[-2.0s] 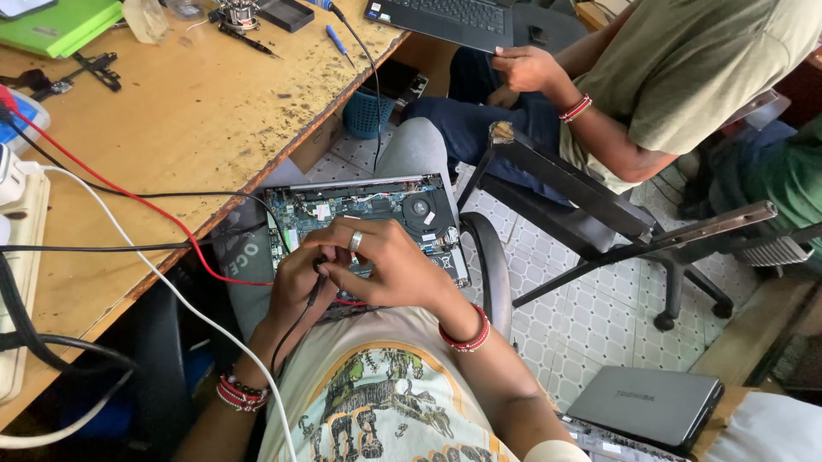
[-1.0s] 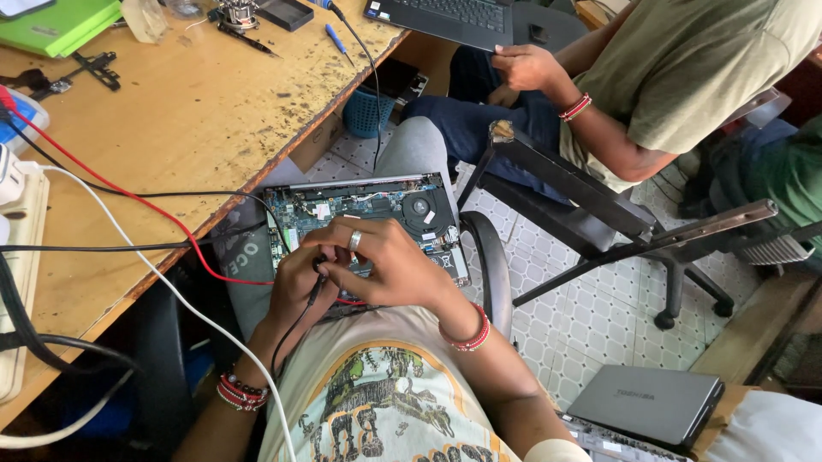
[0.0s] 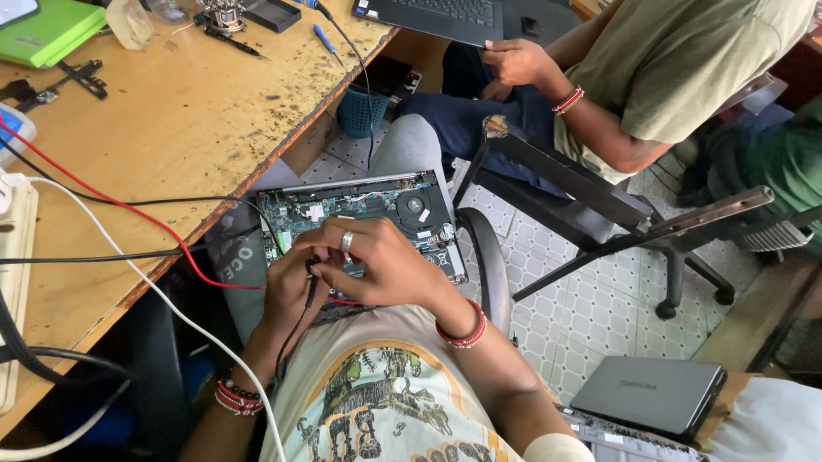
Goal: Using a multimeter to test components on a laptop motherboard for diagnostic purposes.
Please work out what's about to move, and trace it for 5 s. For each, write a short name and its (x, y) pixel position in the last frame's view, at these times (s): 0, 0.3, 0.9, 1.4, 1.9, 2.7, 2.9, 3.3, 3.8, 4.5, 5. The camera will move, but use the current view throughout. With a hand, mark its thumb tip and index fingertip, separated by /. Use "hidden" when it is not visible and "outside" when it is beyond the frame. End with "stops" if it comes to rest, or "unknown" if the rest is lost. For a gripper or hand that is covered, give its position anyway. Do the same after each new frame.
black multimeter probe: (312, 287) (315, 287) (308, 284) (306, 287) (311, 293) (308, 292) (311, 293) (307, 288) (300, 280) (294, 277) (291, 273)
red multimeter probe: hidden hidden hidden hidden (340, 250) (336, 247) (337, 253) (327, 252) (316, 246) (313, 249) (312, 241)
small round black component: hidden hidden hidden hidden (402, 224) (384, 239) (357, 246) (339, 255) (331, 274) (329, 284) (332, 277)
left hand: (333, 249)/(331, 264) (329, 252)/(328, 265) (335, 251)/(330, 262) (329, 260)/(327, 262) (336, 253)/(348, 239) (331, 253)/(343, 239) (334, 255)/(345, 243) (328, 251)/(336, 240) (318, 246)/(323, 230) (317, 243)/(314, 226) (314, 239)/(311, 228)
right hand: (315, 265)/(294, 246) (313, 266)/(295, 247) (315, 264)/(297, 245) (314, 266)/(291, 238) (413, 221)/(445, 107) (393, 231)/(409, 122) (367, 240)/(345, 188) (344, 245)/(321, 210) (335, 267)/(309, 227) (335, 276)/(306, 240) (335, 264)/(306, 228)

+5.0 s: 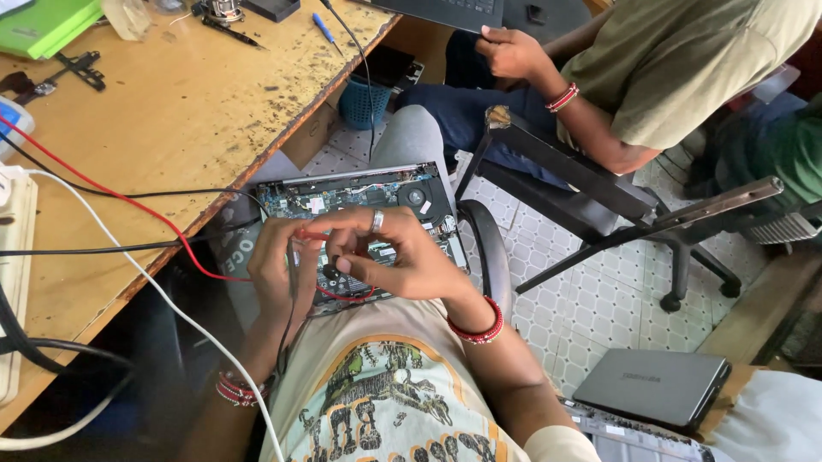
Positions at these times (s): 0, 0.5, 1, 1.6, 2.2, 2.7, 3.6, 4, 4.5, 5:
black multimeter probe: (292, 267) (294, 270) (302, 276) (288, 278) (284, 278) (287, 278) (289, 279) (289, 278) (288, 282) (283, 285)
red multimeter probe: (312, 235) (315, 238) (319, 245) (326, 226) (323, 226) (328, 216) (328, 230) (328, 229) (327, 229) (318, 233)
small round black component: (331, 271) (333, 265) (334, 255) (351, 231) (351, 231) (349, 233) (355, 244) (358, 243) (354, 245) (351, 245)
left hand: (314, 232)/(311, 222) (319, 238)/(312, 231) (323, 242)/(321, 251) (297, 237)/(314, 246) (290, 238)/(300, 231) (294, 237)/(298, 234) (299, 236)/(304, 233) (297, 234)/(303, 237) (297, 236)/(302, 232) (290, 239)/(289, 236)
right hand: (335, 257)/(305, 222) (339, 256)/(311, 218) (340, 246)/(314, 209) (360, 226)/(347, 181) (359, 229)/(345, 183) (359, 229)/(344, 182) (365, 238)/(346, 193) (368, 237)/(350, 189) (365, 238)/(345, 193) (360, 240)/(339, 191)

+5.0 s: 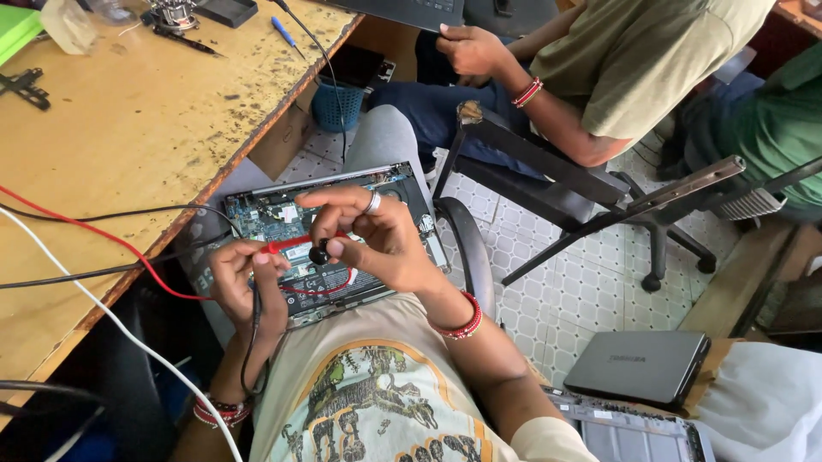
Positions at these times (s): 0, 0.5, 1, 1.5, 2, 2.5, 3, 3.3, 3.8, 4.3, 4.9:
small round black component: (319, 254) (314, 248) (300, 259) (300, 264) (300, 269) stops
left hand: (259, 251)/(258, 248) (249, 259)/(255, 254) (252, 258)/(259, 254) (251, 257)/(258, 254) (252, 260)/(258, 255) (261, 257)/(259, 255) (260, 258)/(260, 255) (260, 256)/(260, 253) (263, 257)/(256, 250) (270, 260)/(258, 255) (276, 261)/(266, 258)
right hand: (327, 249)/(302, 200) (323, 241)/(300, 196) (308, 254)/(278, 218) (309, 257)/(273, 222) (307, 260)/(272, 227) stops

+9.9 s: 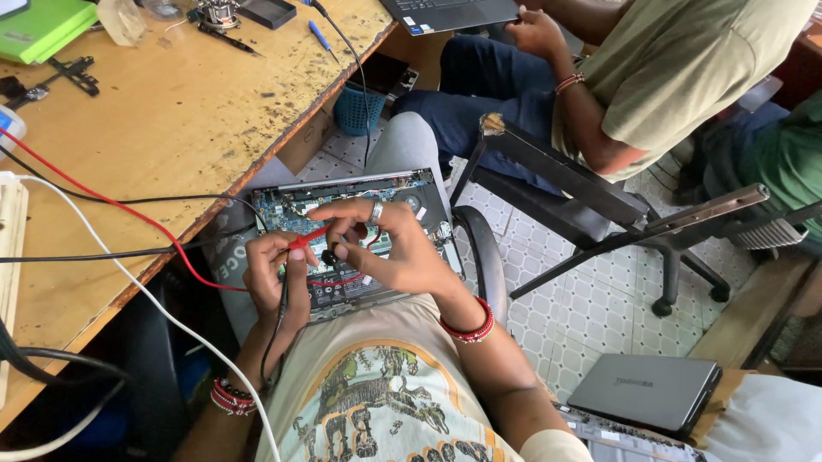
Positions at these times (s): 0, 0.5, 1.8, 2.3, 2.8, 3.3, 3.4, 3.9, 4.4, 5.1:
black multimeter probe: (284, 287) (284, 287) (285, 286) (285, 286) (283, 293) (282, 293) (280, 293) (278, 285) (282, 271) (289, 271)
left hand: (295, 247)/(289, 244) (294, 248)/(289, 245) (295, 247)/(291, 241) (295, 247)/(293, 242) (293, 255)/(303, 255) (289, 257)/(280, 220) (286, 258)/(276, 218) (280, 256)/(264, 220) (292, 252)/(273, 228) (309, 250)/(283, 223)

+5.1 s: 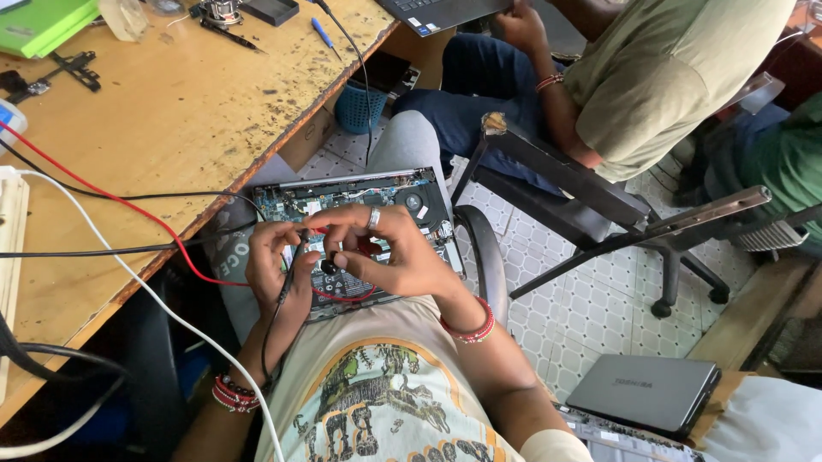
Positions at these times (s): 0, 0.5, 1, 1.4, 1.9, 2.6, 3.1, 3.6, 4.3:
red multimeter probe: (321, 230) (322, 199) (338, 226) (334, 213) (329, 196) (324, 198) (328, 226) (332, 189) (324, 201)
left hand: (311, 248)/(285, 221) (310, 233)/(290, 222) (305, 235)/(291, 227) (310, 234)/(297, 225) (309, 231)/(300, 223) (311, 231)/(303, 226) (311, 231)/(299, 225) (310, 232)/(303, 226) (316, 233)/(307, 228)
right hand: (335, 258)/(306, 220) (337, 249)/(313, 213) (339, 250)/(314, 214) (339, 255)/(312, 219) (343, 247)/(317, 210) stops

